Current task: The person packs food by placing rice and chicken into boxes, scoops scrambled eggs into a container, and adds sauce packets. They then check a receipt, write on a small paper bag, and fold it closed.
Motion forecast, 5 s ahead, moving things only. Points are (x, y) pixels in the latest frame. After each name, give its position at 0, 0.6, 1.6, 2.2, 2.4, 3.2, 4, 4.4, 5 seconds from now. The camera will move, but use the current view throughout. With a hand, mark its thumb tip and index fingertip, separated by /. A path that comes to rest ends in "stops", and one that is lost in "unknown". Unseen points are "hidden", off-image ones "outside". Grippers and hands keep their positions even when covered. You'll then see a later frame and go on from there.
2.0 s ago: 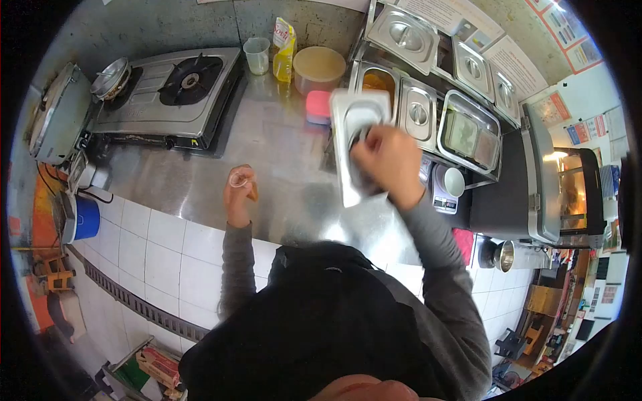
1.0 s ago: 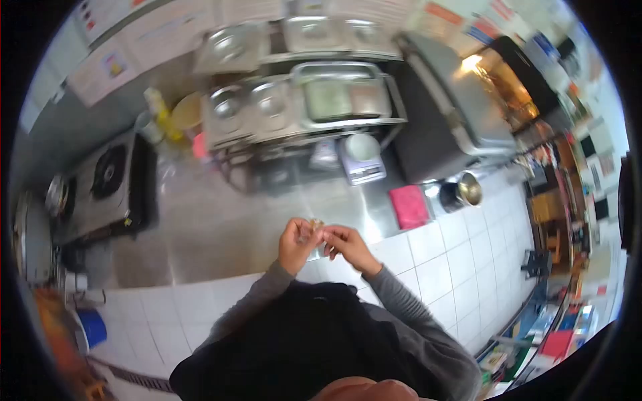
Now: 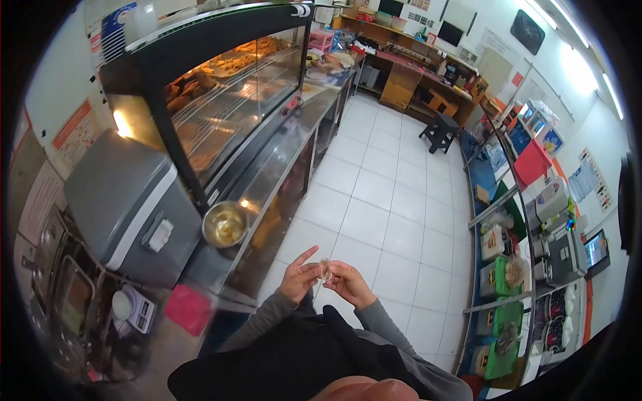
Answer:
clear packet of brown sauce: (325, 271) (393, 171) (368, 85) (357, 71) (359, 70) (364, 67) (353, 57) (361, 57) (359, 54)
receipt with many pink highlights: hidden (305, 10) (305, 10) (305, 10) (305, 10) (305, 10) (297, 12) (283, 16) (273, 21)
white order receipt: hidden (299, 9) (299, 9) (299, 9) (299, 9) (299, 9) (293, 9) (279, 13) (270, 15)
left hand: (318, 271)/(316, 249) (395, 156)/(398, 154) (364, 81)/(364, 82) (355, 68)/(353, 69) (358, 65)/(356, 67) (332, 21)/(326, 20) (296, 6)/(292, 5) (282, 11)/(274, 11) (270, 13)/(263, 20)
right hand: (333, 267)/(330, 267) (395, 173)/(394, 172) (372, 81)/(371, 83) (357, 69)/(357, 71) (358, 69)/(357, 69) (367, 63)/(367, 67) (356, 54)/(355, 57) (363, 54)/(362, 57) (361, 50)/(359, 52)

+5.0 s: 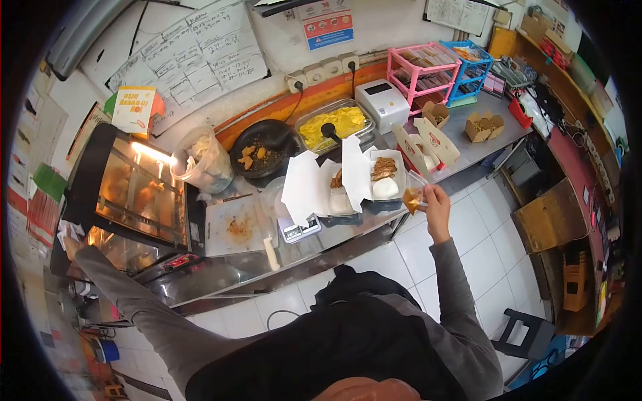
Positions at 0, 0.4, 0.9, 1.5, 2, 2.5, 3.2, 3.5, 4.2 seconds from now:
clear packet of brown sauce: (412, 196) (395, 177) hidden hidden hidden hidden hidden hidden hidden
receipt with many pink highlights: (72, 232) (64, 233) (290, 148) (335, 139) (366, 137) (332, 146) (187, 225) (186, 226) (181, 220)
white order receipt: (63, 241) (63, 247) (263, 148) (278, 149) (321, 176) (315, 193) (196, 253) (193, 250) (190, 243)
left hand: (66, 225)/(69, 229) (72, 231)/(66, 236) (286, 162)/(263, 144) (288, 160)/(279, 149) (327, 165)/(328, 154) (336, 176)/(328, 153) (194, 238)/(180, 227) (190, 237)/(177, 227) (186, 230)/(174, 221)
right hand: (429, 185)/(420, 190) (400, 180)/(402, 179) (304, 159)/(311, 146) (347, 142)/(338, 120) (385, 146)/(373, 116) (348, 157)/(330, 131) (169, 165)/(171, 164) (200, 177)/(201, 175) (172, 162)/(175, 160)

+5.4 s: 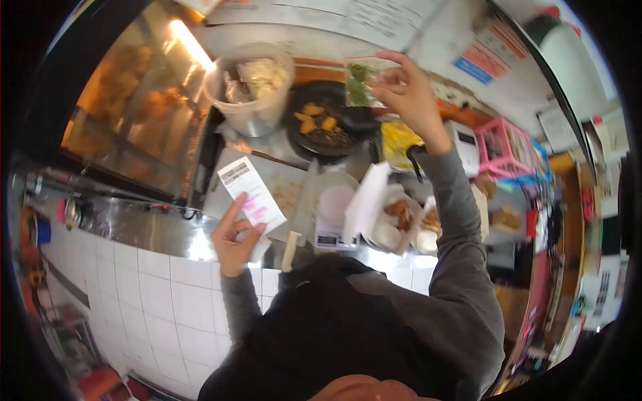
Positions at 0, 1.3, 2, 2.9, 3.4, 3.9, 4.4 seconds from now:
receipt with many pink highlights: (252, 195) (362, 245) (357, 172) (340, 182) (345, 179) (360, 167) (342, 180)
white order receipt: (257, 248) (372, 289) (360, 221) (351, 231) (354, 226) (366, 213) (354, 228)
clear packet of green sauce: (361, 84) (379, 230) stops
black serving spoon: hidden (426, 160) (422, 165) (418, 152) (425, 138) (421, 142) (413, 160)
left hand: (263, 230)/(245, 198) (373, 270)/(351, 245) (364, 200)/(350, 170) (352, 207)/(333, 180) (354, 204)/(336, 177) (368, 190)/(353, 164) (353, 203)/(334, 178)
right hand: (377, 93)/(380, 60) (419, 164)/(423, 144) (425, 169)/(418, 162) (410, 161)/(410, 162) (417, 154)/(420, 152) (422, 151)/(422, 149) (419, 163)/(421, 160)

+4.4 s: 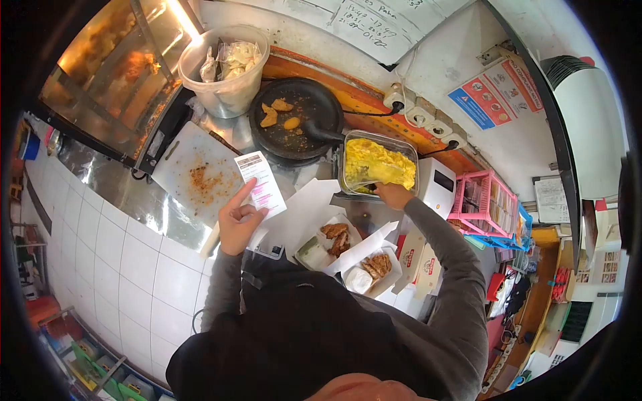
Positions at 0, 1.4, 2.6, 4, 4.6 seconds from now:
receipt with many pink highlights: (261, 185) (265, 184) (276, 203) (275, 260) hidden
black serving spoon: (369, 186) (361, 182) (380, 199) (330, 221) (317, 263)
white takeaway box with rice and chicken pieces: (325, 241) (325, 241) (325, 241) (313, 250) (300, 260)
left hand: (264, 213)/(254, 181) (269, 212)/(259, 180) (266, 218)/(270, 199) (308, 274)/(305, 272) (292, 286)/(290, 282)
right hand: (376, 192)/(380, 189) (367, 178)/(369, 187) (389, 199)/(391, 206) (341, 218)/(332, 220) (326, 260)/(312, 257)

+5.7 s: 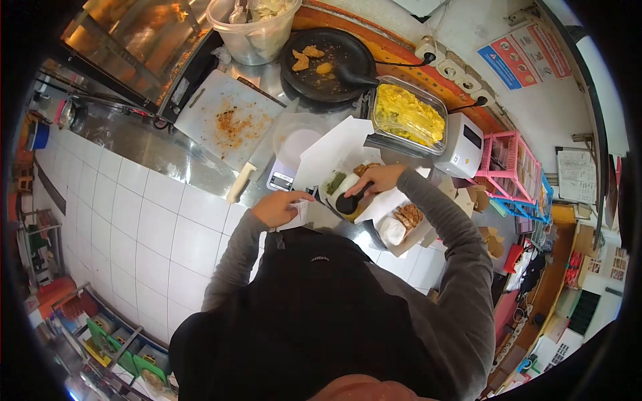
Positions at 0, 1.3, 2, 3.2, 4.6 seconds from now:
receipt with many pink highlights: hidden (397, 170) (496, 258) (547, 245) (520, 229)
white order receipt: hidden (353, 222) (470, 294) (535, 269) (506, 267)
black serving spoon: (350, 202) (411, 120) stops
orange sauce packet: hidden hidden hidden (548, 206) (563, 203)
left hand: (295, 212)/(311, 200) (371, 209)/(391, 155) (476, 283)/(500, 250) (536, 263)/(550, 239) (511, 252)/(521, 225)
right hand: (365, 199)/(346, 196) (450, 158)/(467, 145) (414, 293)/(412, 283) (528, 234)/(528, 230) (567, 205)/(565, 204)

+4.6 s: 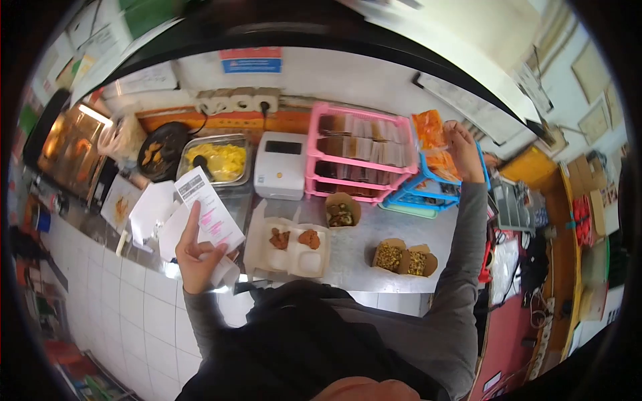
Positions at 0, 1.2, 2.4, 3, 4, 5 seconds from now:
receipt with many pink highlights: (210, 211) (116, 290) (230, 211) (271, 218) (132, 249) (129, 257)
white order receipt: (225, 273) (135, 313) (233, 261) (282, 265) hidden hidden
orange sauce packet: (429, 130) (165, 233) hidden hidden hidden (144, 249)
orange sauce packet: hidden hidden (451, 161) (436, 152) (228, 159) (153, 228)
white takeaway box with rice and chicken pieces: (157, 218) (157, 218) (157, 218) (157, 218) (157, 218) (167, 233)
left hand: (222, 249)/(197, 205) (127, 300)/(112, 289) (233, 237)/(217, 197) (278, 244)/(253, 205) (148, 246)/(126, 241) (149, 265)/(128, 256)
right hand: (448, 129)/(444, 130) (174, 223)/(167, 224) (465, 160)/(465, 152) (437, 140)/(436, 137) (225, 165)/(224, 158) (153, 228)/(146, 221)

